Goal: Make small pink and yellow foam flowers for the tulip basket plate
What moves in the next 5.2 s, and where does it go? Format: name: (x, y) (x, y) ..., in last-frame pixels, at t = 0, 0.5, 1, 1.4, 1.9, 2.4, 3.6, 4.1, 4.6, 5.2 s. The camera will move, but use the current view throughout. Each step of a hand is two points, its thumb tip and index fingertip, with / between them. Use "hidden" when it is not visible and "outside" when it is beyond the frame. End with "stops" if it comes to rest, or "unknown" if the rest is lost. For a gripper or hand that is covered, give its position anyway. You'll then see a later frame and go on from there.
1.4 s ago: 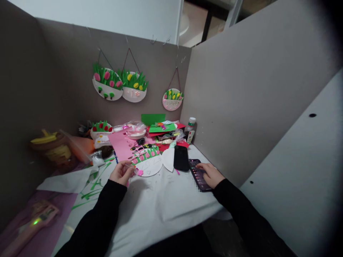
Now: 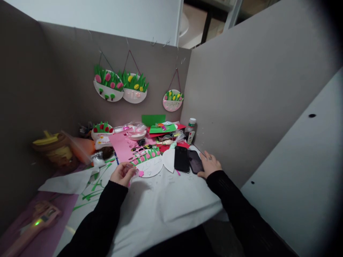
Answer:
small bag of pink foam clay: (131, 179) (130, 179) (131, 180) (131, 180) (131, 180) (130, 180) (127, 175) (127, 175) (129, 170) (134, 172)
left hand: (136, 168)/(132, 166) (136, 168)/(132, 166) (137, 168)/(133, 167) (137, 169)/(133, 167) (137, 169)/(134, 167) (135, 168)/(132, 168) (123, 164)/(121, 164) (123, 164)/(122, 166) (122, 162)/(122, 159) (128, 166)/(125, 168)
right hand: (199, 174)/(199, 154) (218, 174)/(210, 165) (198, 174)/(200, 161) (200, 168)/(201, 156) (207, 167)/(201, 159) (201, 161)/(196, 154) (209, 163)/(204, 158) (205, 163)/(200, 162) (206, 161)/(202, 160) (199, 157)/(193, 151)

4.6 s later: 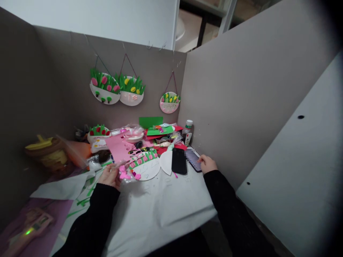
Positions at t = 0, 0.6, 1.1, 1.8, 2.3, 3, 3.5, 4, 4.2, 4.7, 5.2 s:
small bag of pink foam clay: (125, 173) (130, 176) (126, 179) (126, 178) (131, 178) (126, 180) (129, 179) stops
left hand: (118, 166)/(118, 162) (124, 170)/(121, 172) (122, 168)/(116, 172) (123, 168)/(118, 171) (127, 170)/(122, 173) (127, 172)/(125, 177) (128, 172)/(127, 177) (131, 173)/(131, 176) (132, 174)/(131, 177) stops
right hand: (203, 163)/(199, 162) (196, 159)/(190, 153) (207, 168)/(201, 165) (208, 168)/(203, 165) (199, 167)/(193, 165) (130, 175)/(136, 177) (130, 178)/(141, 178) (136, 173)/(134, 174) (136, 175)/(134, 176) stops

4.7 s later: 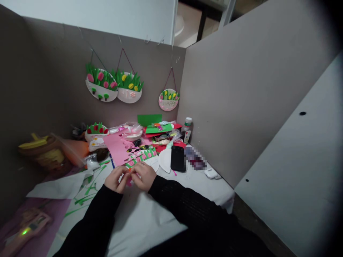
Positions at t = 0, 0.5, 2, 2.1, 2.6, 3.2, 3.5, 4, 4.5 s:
left hand: (128, 173)/(128, 177) (128, 173)/(128, 177) (117, 168)/(118, 171) stops
right hand: (132, 174)/(131, 176) (133, 174)/(132, 176) (205, 159)/(202, 161) (204, 160)/(201, 163) (203, 160)/(200, 162) (200, 158)/(197, 159) (206, 158)/(203, 160) (198, 158)/(195, 159) (207, 158)/(202, 159)

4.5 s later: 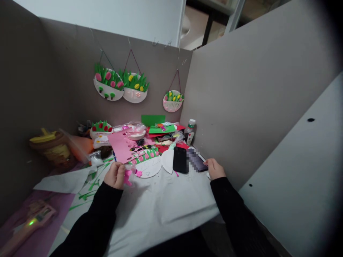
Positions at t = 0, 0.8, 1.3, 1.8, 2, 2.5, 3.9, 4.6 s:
white half paper plate: (167, 161) (167, 161) (167, 161) (167, 161) (167, 161) (167, 161) (167, 161) (187, 156)
right hand: (209, 160)/(205, 162) (210, 160)/(206, 161) (206, 159)/(203, 161) (199, 155)/(198, 155) (197, 155)/(198, 154) (189, 158)/(193, 150) (169, 176)/(168, 160) (197, 164)/(192, 161)

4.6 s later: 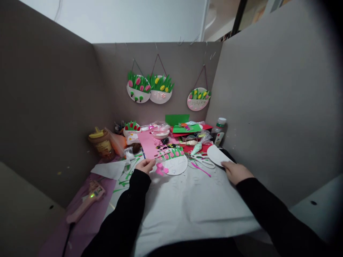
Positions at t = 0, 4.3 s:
white half paper plate: (218, 156) (221, 164)

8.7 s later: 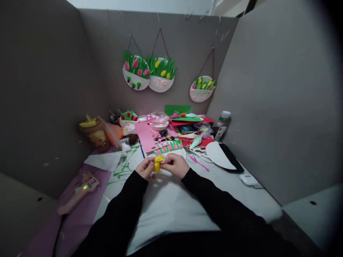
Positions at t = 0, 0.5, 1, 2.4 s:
small bag of yellow foam clay: (158, 163) (154, 166) (163, 156) (154, 159)
left hand: (155, 161)/(158, 160) (157, 164)/(156, 164) (154, 165)/(151, 163) (158, 167)/(157, 170)

